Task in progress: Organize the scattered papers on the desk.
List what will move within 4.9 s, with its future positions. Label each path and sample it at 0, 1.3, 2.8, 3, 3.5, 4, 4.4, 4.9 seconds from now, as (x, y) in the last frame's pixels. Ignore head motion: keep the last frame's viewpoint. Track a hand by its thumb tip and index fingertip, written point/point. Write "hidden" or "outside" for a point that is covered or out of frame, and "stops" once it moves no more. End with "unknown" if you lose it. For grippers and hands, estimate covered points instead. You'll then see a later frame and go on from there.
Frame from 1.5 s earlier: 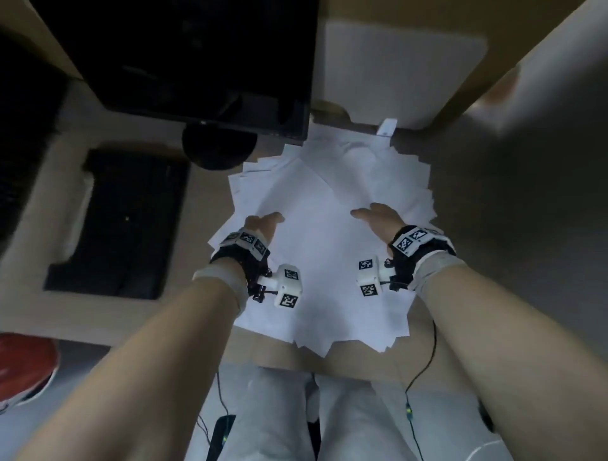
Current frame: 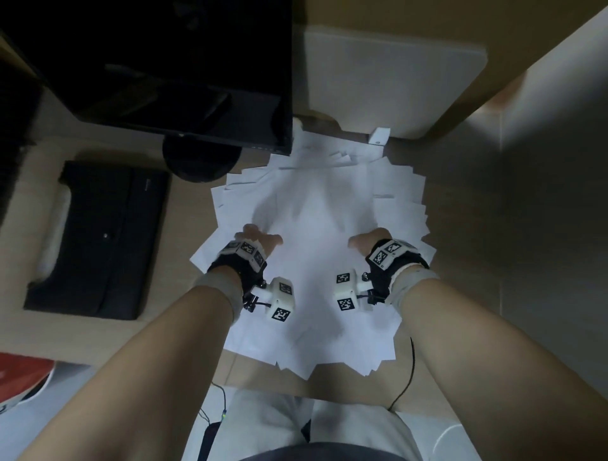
bunch of white paper sheets: (318, 233) (327, 247) (311, 243) (319, 245) (326, 253) (304, 230) (320, 208) (323, 212)
left hand: (286, 241)/(256, 232) (258, 252)/(262, 251) (274, 246)/(265, 254) (285, 251)/(277, 263) (294, 263)/(293, 264) (274, 236)/(260, 234) (262, 209)/(246, 184) (274, 220)/(256, 196)
right hand: (352, 242)/(367, 241) (390, 285)/(395, 283) (332, 260)/(361, 266) (343, 259)/(367, 262) (378, 259)/(373, 246) (348, 215)/(342, 204) (357, 222)/(359, 227) (343, 230)/(370, 236)

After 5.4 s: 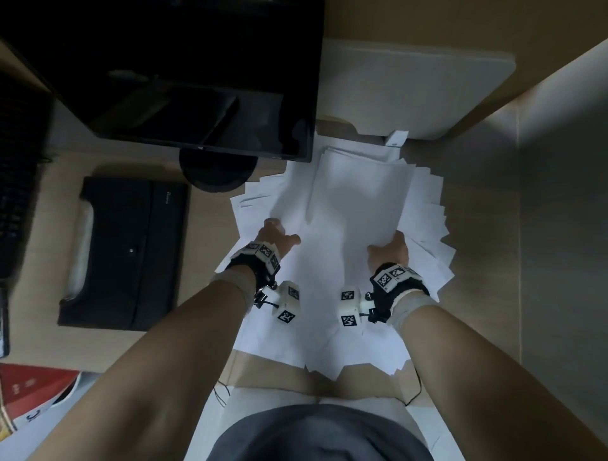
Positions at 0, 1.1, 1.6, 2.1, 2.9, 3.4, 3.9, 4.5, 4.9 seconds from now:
bunch of white paper sheets: (342, 228) (331, 252) (321, 258) (333, 276) (304, 284) (329, 278) (381, 280) (393, 281) (358, 275)
left hand: (297, 240)/(278, 227) (275, 233)/(248, 238) (242, 237)/(240, 238) (267, 317)/(271, 321) (277, 286)/(255, 273) (287, 272)/(281, 282) (327, 281)/(304, 247) (363, 276)/(344, 245) (316, 280)/(300, 276)
right hand: (378, 250)/(382, 238) (361, 266)/(383, 264) (376, 279)/(389, 278) (364, 302)/(380, 299) (324, 301)/(338, 300) (386, 285)/(385, 271) (454, 299)/(448, 294) (451, 310)/(446, 311) (418, 284)/(429, 272)

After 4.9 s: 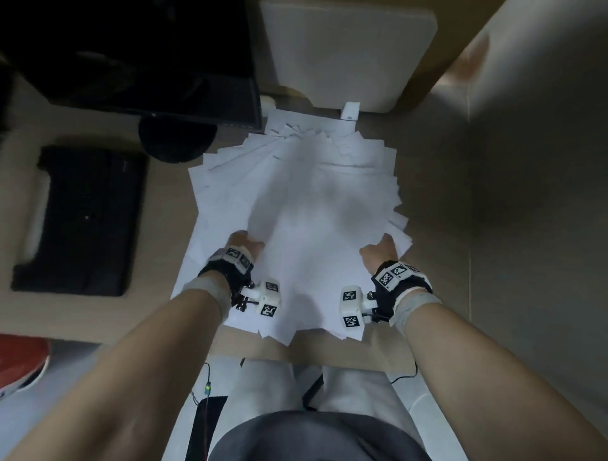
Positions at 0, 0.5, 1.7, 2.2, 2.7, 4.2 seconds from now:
bunch of white paper sheets: (312, 242) (289, 244) (295, 252) (250, 238) (252, 227) (270, 187)
left hand: (270, 246)/(257, 246) (275, 262)/(265, 269) (268, 246)/(261, 252) (211, 236)/(208, 236) (212, 226)/(207, 225) (239, 199)/(232, 191)
right hand: (368, 249)/(382, 240) (310, 249)/(338, 237) (335, 247)/(341, 248) (289, 245)/(299, 244) (295, 233)/(296, 236) (304, 200)/(304, 189)

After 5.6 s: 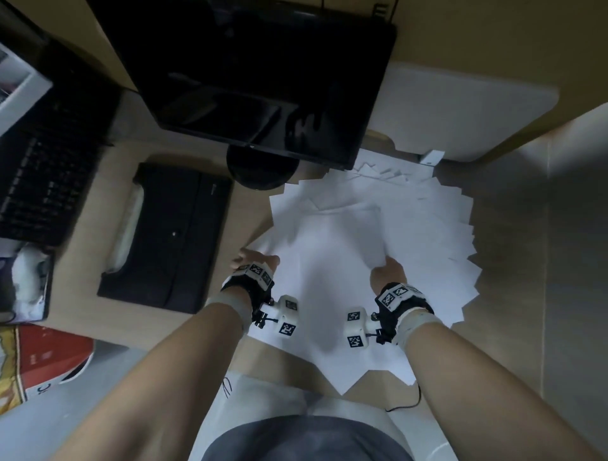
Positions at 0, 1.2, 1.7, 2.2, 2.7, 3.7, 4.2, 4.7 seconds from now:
bunch of white paper sheets: (334, 274) (365, 260) (374, 270) (361, 284) (338, 250) (347, 253) (310, 266) (328, 283)
left hand: (273, 263)/(241, 255) (306, 268)/(298, 264) (317, 274)/(304, 259) (320, 271)/(317, 269) (310, 255)/(285, 243) (317, 247)/(300, 237) (285, 259)/(277, 265) (301, 280)/(274, 263)
right hand: (381, 270)/(378, 265) (416, 269)/(422, 269) (431, 277)/(432, 274) (387, 293)/(417, 294) (387, 241)/(382, 227) (371, 245)/(398, 241) (333, 263)/(348, 251) (354, 277)/(390, 277)

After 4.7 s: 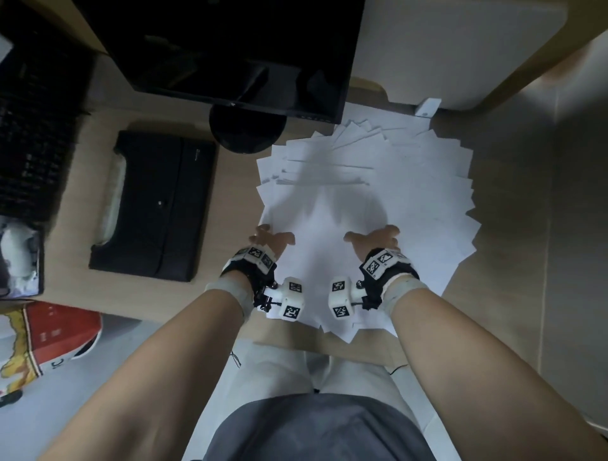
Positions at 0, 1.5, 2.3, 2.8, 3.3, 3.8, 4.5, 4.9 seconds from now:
bunch of white paper sheets: (321, 245) (331, 212) (361, 255) (371, 246) (342, 241) (353, 238) (340, 239) (348, 257)
left hand: (292, 243)/(265, 229) (304, 198)/(290, 208) (328, 231)/(327, 238) (302, 246)/(293, 240) (282, 245)/(276, 252) (316, 217)/(301, 219) (298, 246)/(286, 233) (312, 257)/(294, 251)
right hand: (347, 238)/(385, 236) (361, 207)/(400, 199) (396, 245)/(405, 245) (440, 239)/(456, 238) (395, 239)/(405, 239) (376, 239)/(414, 228) (368, 240)/(408, 217) (400, 230)/(412, 234)

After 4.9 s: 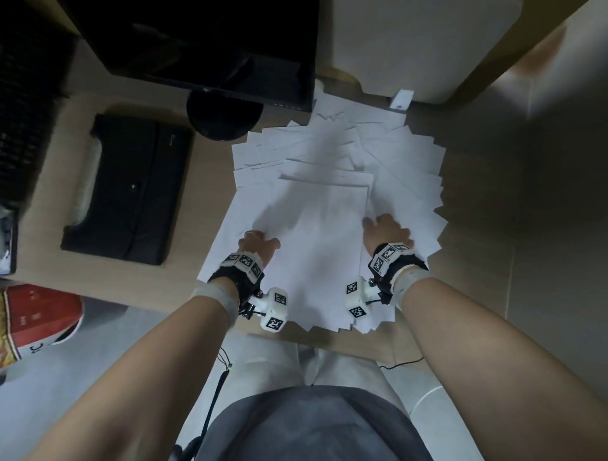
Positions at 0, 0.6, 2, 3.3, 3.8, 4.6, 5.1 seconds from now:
bunch of white paper sheets: (316, 245) (334, 266) (369, 155) (378, 160) (341, 162) (353, 146) (346, 173)
left hand: (280, 244)/(265, 239) (313, 249)/(289, 252) (318, 123)/(296, 124) (344, 164)/(318, 145) (297, 165)/(259, 146) (334, 122)/(290, 118) (316, 168)/(292, 144)
right hand: (367, 219)/(381, 224) (394, 259)/(391, 261) (392, 190)/(406, 184) (423, 183)/(429, 172) (392, 164)/(422, 138) (391, 171)/(399, 161) (415, 166)/(434, 128)

